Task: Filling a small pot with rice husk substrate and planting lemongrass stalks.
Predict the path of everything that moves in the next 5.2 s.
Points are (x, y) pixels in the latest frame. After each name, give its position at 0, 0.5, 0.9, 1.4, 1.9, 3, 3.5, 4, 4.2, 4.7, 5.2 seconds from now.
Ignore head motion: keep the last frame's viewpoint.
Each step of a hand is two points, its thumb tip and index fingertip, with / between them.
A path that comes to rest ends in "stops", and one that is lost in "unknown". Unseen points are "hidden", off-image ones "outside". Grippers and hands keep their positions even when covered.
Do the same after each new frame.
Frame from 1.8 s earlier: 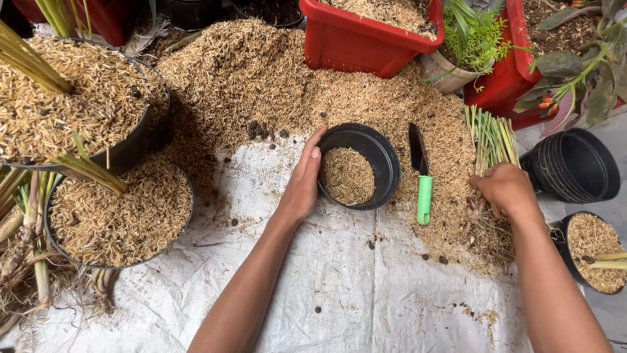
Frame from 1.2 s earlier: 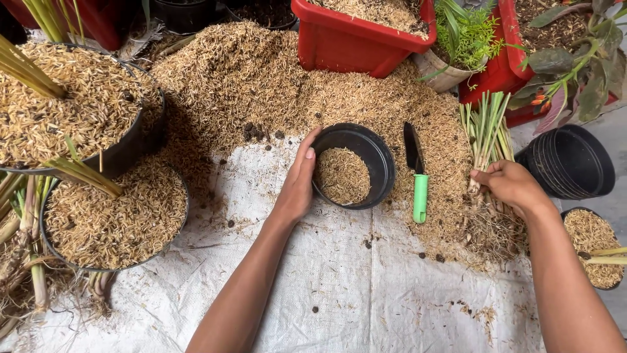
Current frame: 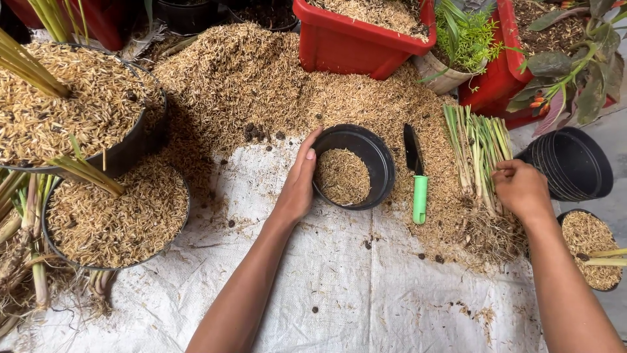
single lemongrass stalk: hidden hidden (482, 166) (520, 145) (518, 100) (382, 123) (379, 134) (384, 136) (385, 133) (381, 135) (367, 136)
left hand: (312, 151)/(322, 127) (312, 152)/(323, 128) (312, 151)/(322, 128) (310, 151)/(321, 127) (311, 151)/(321, 127) (314, 148)/(322, 124) (323, 151)/(325, 130) (333, 161)/(339, 140) (335, 162)/(342, 142) (351, 161)/(357, 146) (350, 161)/(354, 150)
right hand: (498, 179)/(500, 171) (473, 184)/(480, 189) (480, 181)/(486, 190) (511, 164)/(523, 163) (499, 117)/(496, 98) (361, 144)/(358, 134) (357, 150)/(355, 140) (358, 153)/(365, 134) (363, 152)/(368, 143) (363, 154)/(366, 142) (432, 192)/(434, 195)

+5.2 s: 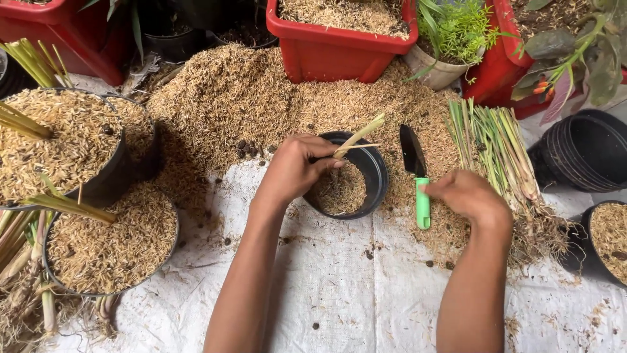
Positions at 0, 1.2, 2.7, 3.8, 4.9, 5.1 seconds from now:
black trowel with green handle: (420, 176) (414, 137) (420, 147) (406, 149) (409, 169) (403, 172)
right hand: (429, 191)/(433, 194) (417, 140)/(413, 151) (424, 153)/(420, 166) (413, 142)/(401, 165) (421, 170)/(424, 194) (412, 171)/(417, 199)

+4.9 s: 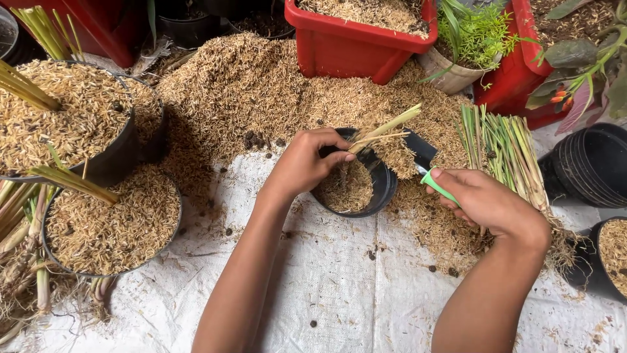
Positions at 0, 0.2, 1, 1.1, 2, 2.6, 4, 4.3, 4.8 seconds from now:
black trowel with green handle: (424, 174) (418, 176) (440, 147) (446, 145) (442, 148) (460, 147) (457, 150) (465, 147) (456, 151)
right hand: (437, 174)/(439, 200) (428, 175)/(432, 204) (443, 163)/(446, 158) (448, 159)/(448, 159) (442, 159)/(446, 164) (457, 157)/(461, 163) (456, 161)/(455, 175) (461, 162)/(462, 167) (454, 162)/(457, 172)

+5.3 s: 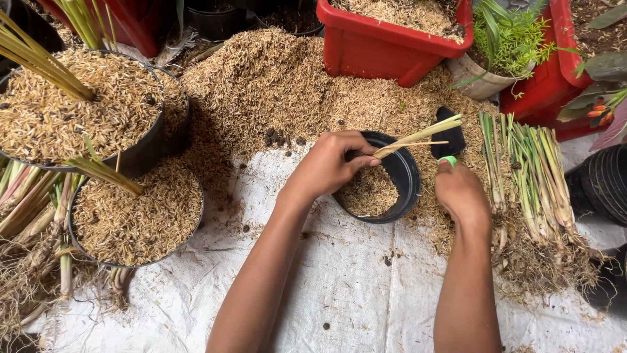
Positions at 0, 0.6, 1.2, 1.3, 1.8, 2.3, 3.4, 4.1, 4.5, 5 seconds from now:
single lemongrass stalk: (407, 140) (407, 141) (408, 153) (407, 155) stops
black trowel with green handle: (447, 158) (433, 164) (463, 162) (460, 165) (430, 176) (440, 148) (436, 167) (439, 172) (451, 148) (411, 143)
left hand: (374, 163)/(375, 159) (374, 162)/(375, 158) (378, 170)/(378, 161) stops
right hand: (450, 164)/(444, 177) (439, 164)/(425, 184) (473, 161)/(459, 185) (472, 165)/(458, 188) (437, 182)/(440, 206) (450, 164)/(434, 167) (424, 168)/(418, 162) (435, 177)/(430, 175) (448, 150)/(445, 141) (406, 147)/(411, 127)

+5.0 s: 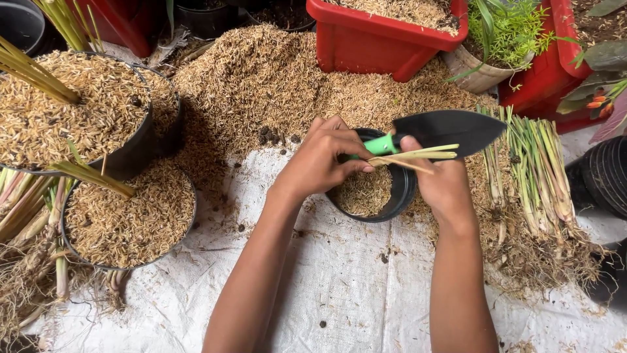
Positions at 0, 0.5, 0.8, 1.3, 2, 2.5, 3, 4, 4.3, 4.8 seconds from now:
black trowel with green handle: (407, 138) (431, 148) (417, 159) (429, 162) (393, 144) (407, 141) (415, 149) (455, 115) (474, 118) (407, 148)
right hand: (402, 143)/(407, 123) (435, 153)/(429, 136) (420, 163)/(413, 152) (431, 167)/(428, 162) (387, 148)/(394, 146) (404, 146)/(414, 141) (412, 149)/(417, 138) (452, 130)/(444, 113) (468, 135)/(467, 123) (424, 171)/(416, 155)

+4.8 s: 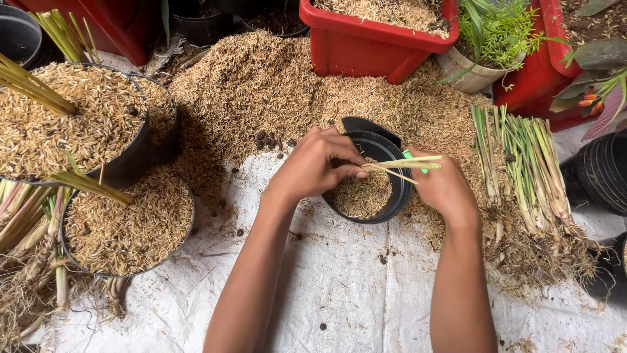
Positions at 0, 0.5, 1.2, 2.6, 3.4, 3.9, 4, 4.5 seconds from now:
black trowel with green handle: (402, 148) (449, 150) (449, 143) (435, 155) (429, 176) (428, 131) (428, 126) (423, 148)
right hand: (419, 170)/(411, 155) (454, 169)/(455, 159) (452, 162)/(457, 154) (441, 157)/(428, 165) (442, 187)/(430, 192) (445, 144)/(413, 154) (436, 144)/(406, 151) (391, 169)/(396, 145)

